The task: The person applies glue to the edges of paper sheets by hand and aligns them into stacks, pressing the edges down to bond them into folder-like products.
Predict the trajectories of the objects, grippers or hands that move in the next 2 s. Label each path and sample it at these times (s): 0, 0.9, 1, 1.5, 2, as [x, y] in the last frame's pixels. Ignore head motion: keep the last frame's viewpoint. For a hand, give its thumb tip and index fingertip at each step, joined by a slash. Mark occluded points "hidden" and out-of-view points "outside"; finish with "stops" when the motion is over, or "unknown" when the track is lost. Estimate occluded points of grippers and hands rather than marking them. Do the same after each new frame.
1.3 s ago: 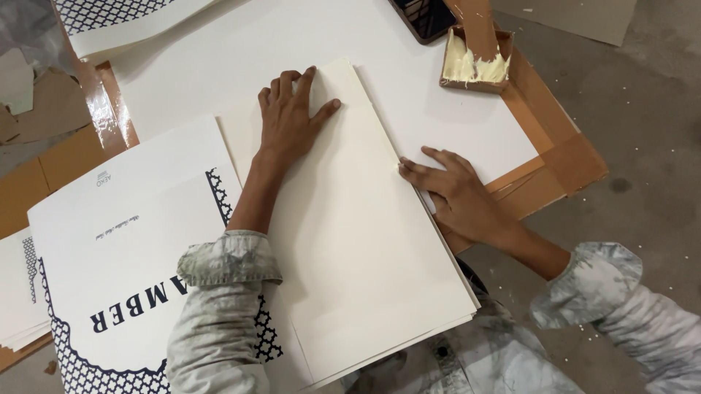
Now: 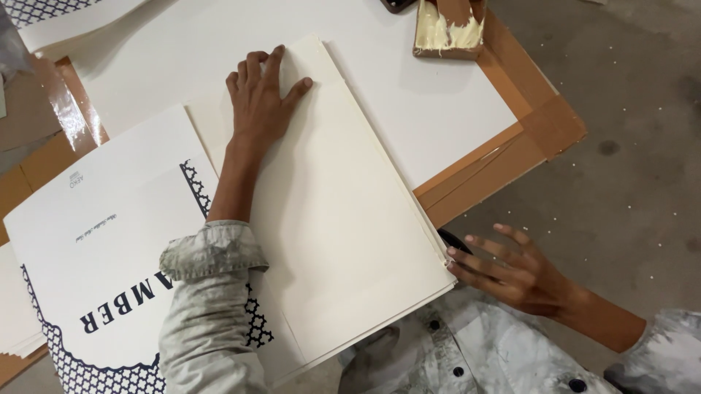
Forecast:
right hand: [471, 279]/[453, 269] [437, 175]/[409, 147] [391, 128]/[360, 98] [350, 79]/[317, 64] [475, 248]/[426, 253]

